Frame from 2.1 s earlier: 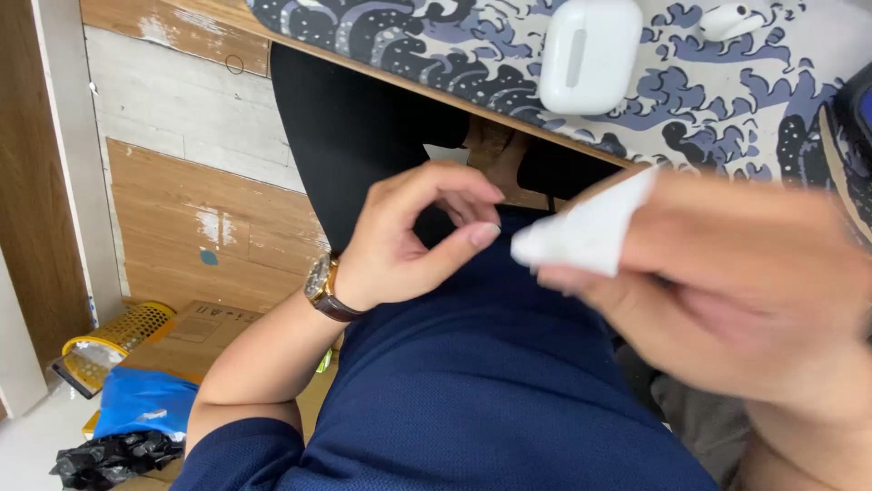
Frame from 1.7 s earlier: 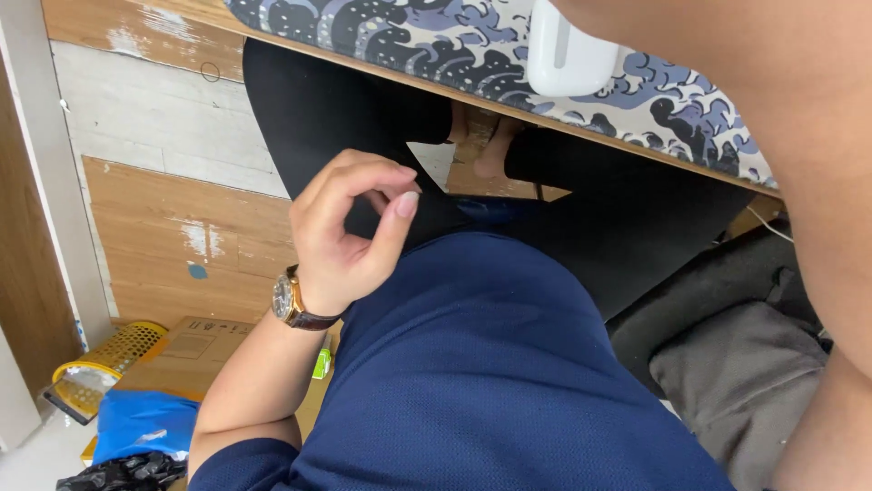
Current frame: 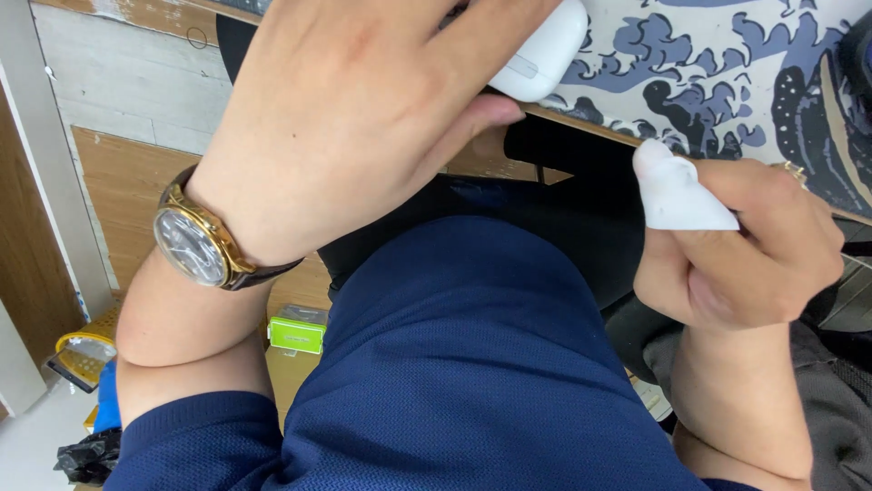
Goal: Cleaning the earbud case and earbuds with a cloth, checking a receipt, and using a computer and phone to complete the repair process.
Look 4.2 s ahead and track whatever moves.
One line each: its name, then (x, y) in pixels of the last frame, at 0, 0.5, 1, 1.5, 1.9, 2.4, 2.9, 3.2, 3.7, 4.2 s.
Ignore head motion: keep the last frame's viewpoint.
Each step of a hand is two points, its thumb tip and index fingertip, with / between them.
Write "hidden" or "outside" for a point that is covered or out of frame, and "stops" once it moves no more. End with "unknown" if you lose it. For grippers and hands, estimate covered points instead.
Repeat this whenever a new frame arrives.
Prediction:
white earbud charging case: (542, 55) (579, 255) (581, 284) (560, 305) (558, 264) (566, 313) (595, 291) (597, 271) (686, 322) (637, 256)
white cleaning cloth: (681, 194) (668, 233) (665, 417) (614, 290) (568, 350) (609, 304) (604, 329) (552, 336) (736, 345) (690, 224)
left hand: (530, 88)/outside (565, 281)/(599, 196) (562, 324)/(602, 228) (548, 313)/(591, 249) (510, 273)/(577, 207) (553, 324)/(603, 268) (558, 306)/(610, 262) (556, 266)/(616, 254) (629, 357)/(666, 271) (600, 268)/(614, 227)
right hand: (682, 172)/(652, 176) (669, 209)/(650, 230) (607, 367)/(641, 358) (643, 263)/(633, 305) (583, 334)/(588, 314) (544, 324)/(604, 309) (564, 313)/(612, 327) (588, 332)/(597, 345) (711, 323)/(709, 335) (686, 237)/(677, 228)

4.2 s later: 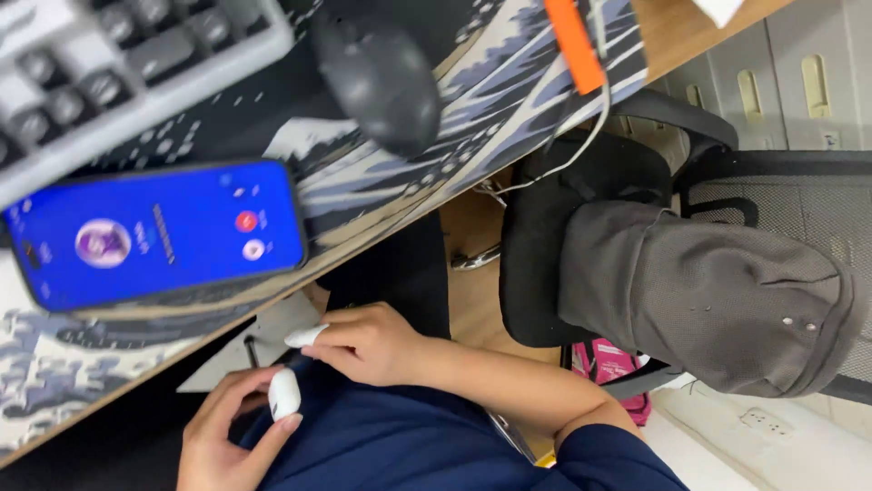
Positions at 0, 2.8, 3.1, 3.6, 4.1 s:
white earbud charging case: (283, 396) (306, 327) (331, 326) (250, 448) outside
white cleaning cloth: (305, 336) hidden hidden (317, 364) (275, 440)
left hand: (296, 411)/(283, 372) (317, 341)/(276, 310) (338, 343)/(312, 304) (263, 482)/(221, 436) outside/(206, 477)
right hand: (306, 349)/(303, 344) (387, 239)/(379, 235) (386, 237)/(379, 235) (328, 443)/(305, 363) outside/(277, 440)

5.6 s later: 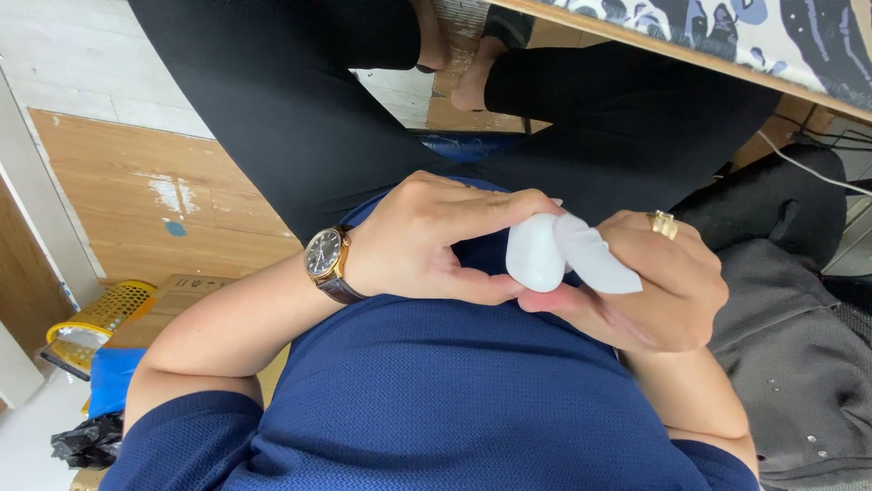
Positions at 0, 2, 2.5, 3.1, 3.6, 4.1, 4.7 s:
white earbud charging case: (535, 254) outside outside outside outside outside outside
white cleaning cloth: (594, 255) outside outside (745, 131) (691, 66) outside outside
left hand: (530, 276)/(553, 214) outside outside outside outside outside outside
right hand: (524, 294)/(576, 261) outside outside (709, 88)/(733, 114) (683, 33)/(681, 91) outside outside

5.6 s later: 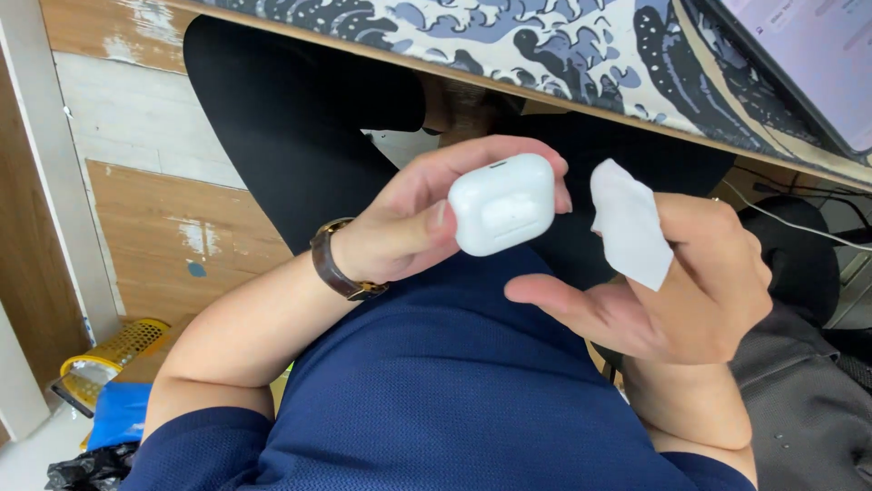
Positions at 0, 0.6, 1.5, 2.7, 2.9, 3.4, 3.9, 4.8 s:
white earbud charging case: (501, 205) (522, 243) (540, 247) (514, 255) (472, 237) outside outside (281, 155)
white cleaning cloth: (629, 225) (548, 298) (540, 308) (634, 408) (666, 343) (632, 177) (465, 218) (235, 188)
left hand: (454, 218)/(560, 163) (450, 270)/(575, 202) (475, 267)/(585, 217) (434, 277)/(573, 207) (382, 290)/(533, 178) (495, 41)/outside (449, 242)/(457, 184) (266, 167)/(268, 147)
right hand: (496, 278)/(602, 206) (548, 272)/(542, 294) (551, 297)/(550, 317) (568, 343)/(600, 362) (608, 286)/(623, 281) (583, 194)/(578, 167) (463, 225)/(452, 235) (276, 167)/(259, 106)

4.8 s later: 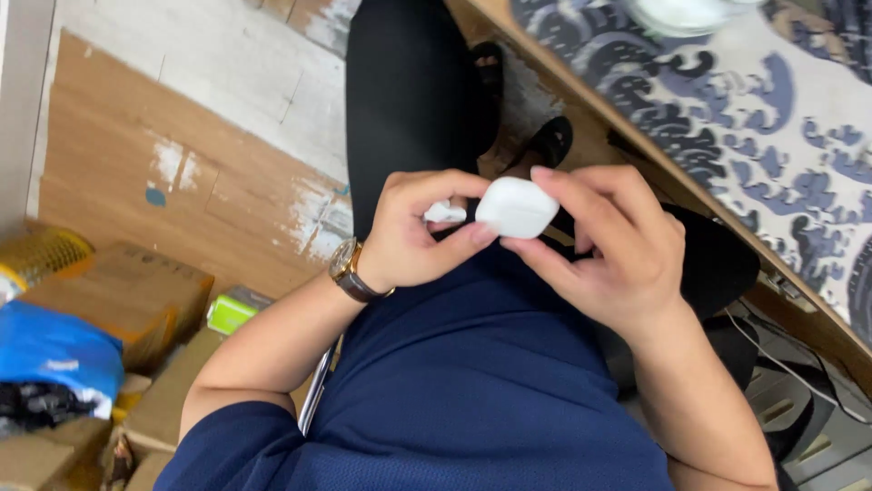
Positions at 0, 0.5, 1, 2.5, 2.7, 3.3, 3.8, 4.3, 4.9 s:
white earbud charging case: (516, 207) (274, 201) outside (669, 279) (646, 296) (593, 345) (590, 350) (587, 353) (597, 352)
white cleaning cloth: (444, 211) hidden hidden (572, 269) (568, 285) (549, 327) (558, 337) (552, 339) (551, 328)
right hand: (508, 216)/(539, 166) (451, 225)/(431, 180) (501, 248)/(500, 245) (707, 293)/(688, 271) (653, 304)/(655, 295) (614, 345)/(603, 323) (603, 362)/(596, 342) (584, 369)/(580, 343) (624, 360)/(600, 332)

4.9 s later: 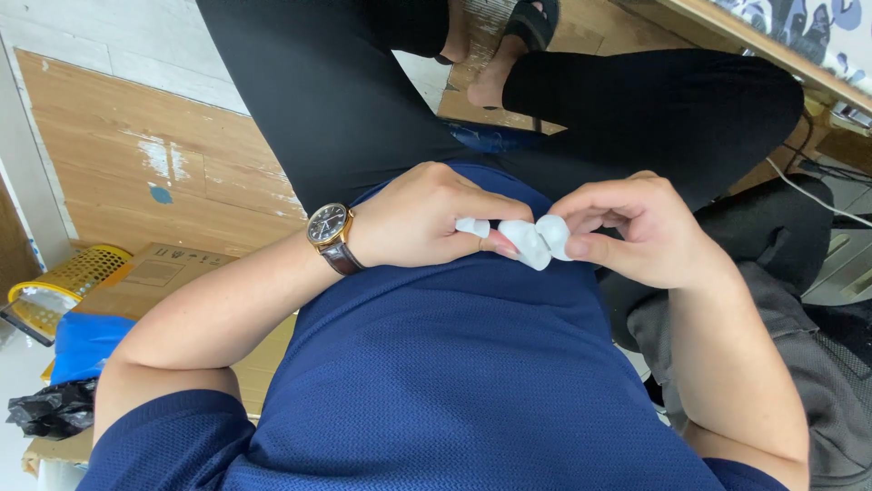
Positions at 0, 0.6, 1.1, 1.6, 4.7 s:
white earbud charging case: (535, 241) outside hidden hidden hidden
white cleaning cloth: (473, 226) (450, 20) hidden hidden hidden
left hand: (517, 251)/(536, 236) outside unknown
right hand: (573, 242)/(546, 217) outside outside outside unknown

